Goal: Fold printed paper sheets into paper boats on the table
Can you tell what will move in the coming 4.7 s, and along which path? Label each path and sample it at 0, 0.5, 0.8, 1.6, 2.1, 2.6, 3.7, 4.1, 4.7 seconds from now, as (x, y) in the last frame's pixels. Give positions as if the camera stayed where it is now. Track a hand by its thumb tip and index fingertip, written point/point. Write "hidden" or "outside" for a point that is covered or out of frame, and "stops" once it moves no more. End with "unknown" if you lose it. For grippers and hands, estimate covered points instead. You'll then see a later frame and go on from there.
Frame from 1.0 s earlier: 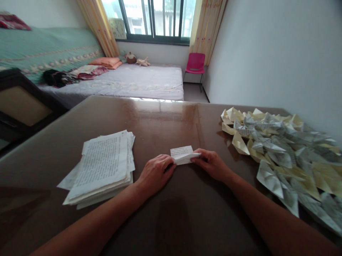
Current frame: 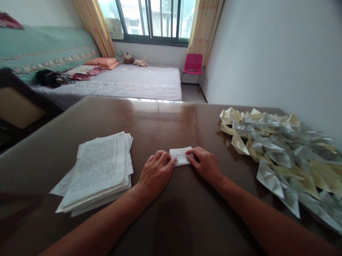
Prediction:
folded white printed paper sheet: (181, 156) (181, 155) (181, 155) (181, 155) (182, 155) (183, 148) (181, 155) stops
left hand: (175, 166)/(178, 161) (176, 173)/(180, 167) (175, 172)/(177, 167) (173, 167)/(174, 150) (176, 168)/(178, 164) (174, 162)/(177, 158) (175, 171)/(179, 168) (173, 170)/(177, 168) (174, 173)/(181, 166)
right hand: (188, 156)/(187, 154) (189, 155)/(186, 154) (190, 155)/(186, 154) (192, 161)/(190, 162) (189, 174)/(180, 164) (193, 156)/(197, 134) (189, 170)/(190, 172) (188, 162)/(195, 166) (188, 164)/(188, 158)

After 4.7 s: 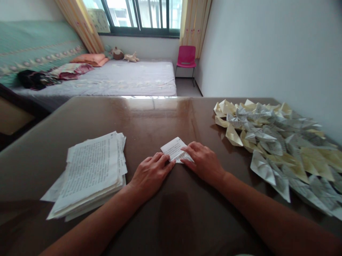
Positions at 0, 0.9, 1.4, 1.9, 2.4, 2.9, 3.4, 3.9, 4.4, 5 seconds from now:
folded white printed paper sheet: (176, 151) (177, 151) (175, 154) (178, 158) (178, 158) (178, 157) (177, 156) (177, 158) (177, 156) (172, 153)
left hand: (169, 170)/(176, 162) (165, 162)/(170, 154) (172, 170)/(175, 168) (172, 166)/(172, 166) (172, 165)/(169, 166) (171, 164)/(168, 166) (172, 173)/(178, 166) (161, 178)/(170, 166) (172, 170)/(169, 166) (163, 157)/(173, 148)
right hand: (182, 159)/(183, 154) (190, 159)/(187, 157) (188, 151)/(183, 152) (185, 166)/(181, 166) (186, 165)/(178, 162) (185, 170)/(177, 168) (185, 170)/(176, 167) (195, 179)/(187, 174) (182, 159)/(183, 140) (184, 163)/(179, 160)

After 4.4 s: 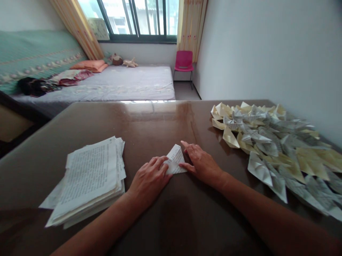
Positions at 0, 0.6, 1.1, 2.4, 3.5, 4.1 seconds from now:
folded white printed paper sheet: (175, 160) (171, 157) (176, 167) (177, 161) (177, 160) (177, 158)
left hand: (170, 174)/(168, 170) (161, 161)/(172, 152) (166, 165)/(173, 160) (174, 174)/(176, 165) (170, 171)/(170, 170) (172, 170)/(174, 168)
right hand: (180, 163)/(181, 144) (182, 167)/(177, 164) (183, 165)/(178, 164) (182, 169)/(176, 161) (183, 171)/(182, 168) (184, 165)/(186, 167)

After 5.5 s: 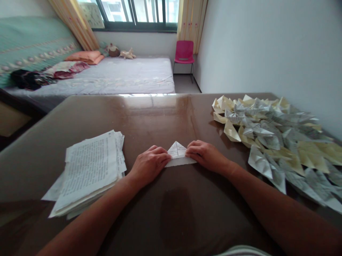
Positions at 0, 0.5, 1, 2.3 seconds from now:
left hand: (170, 159)/(172, 160) (167, 151)/(167, 152) (174, 167)/(181, 158) (166, 162)/(165, 163)
right hand: (187, 155)/(186, 157) (189, 150)/(192, 152) (189, 150)/(192, 151) (184, 158)/(189, 154)

